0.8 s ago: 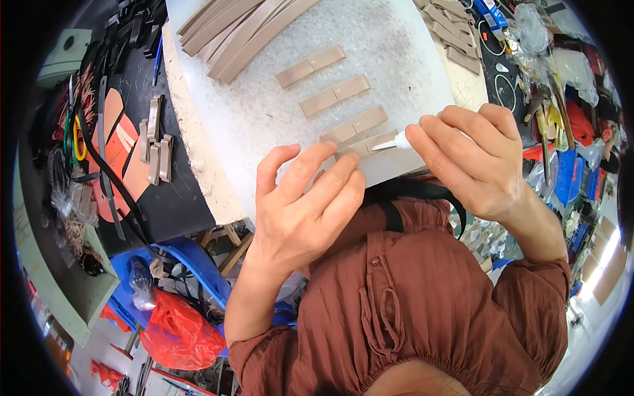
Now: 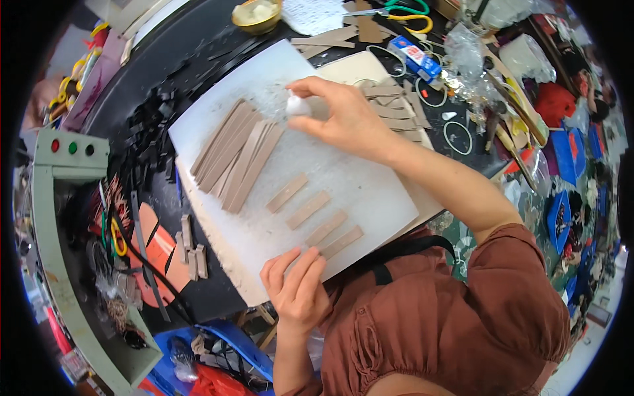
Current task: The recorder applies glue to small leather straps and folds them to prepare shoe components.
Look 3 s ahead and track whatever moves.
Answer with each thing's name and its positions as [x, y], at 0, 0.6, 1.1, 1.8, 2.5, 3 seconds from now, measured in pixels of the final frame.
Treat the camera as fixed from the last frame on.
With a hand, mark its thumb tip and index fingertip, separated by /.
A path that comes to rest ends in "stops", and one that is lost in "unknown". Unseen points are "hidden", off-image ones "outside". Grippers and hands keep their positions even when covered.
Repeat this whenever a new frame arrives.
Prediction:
short flat beige leather strip: hidden hidden [379, 199] [343, 242] stops
left hand: [306, 273]/[320, 261] [325, 261]/[324, 256] [328, 262]/[319, 257] [331, 262]/[317, 254] [330, 261]/[327, 253] [338, 272]/[339, 244]
right hand: [299, 115]/[297, 88] [410, 112]/[407, 96] [399, 203]/[394, 191] [366, 236]/[355, 226] [368, 236]/[353, 231] [373, 251]/[360, 240]

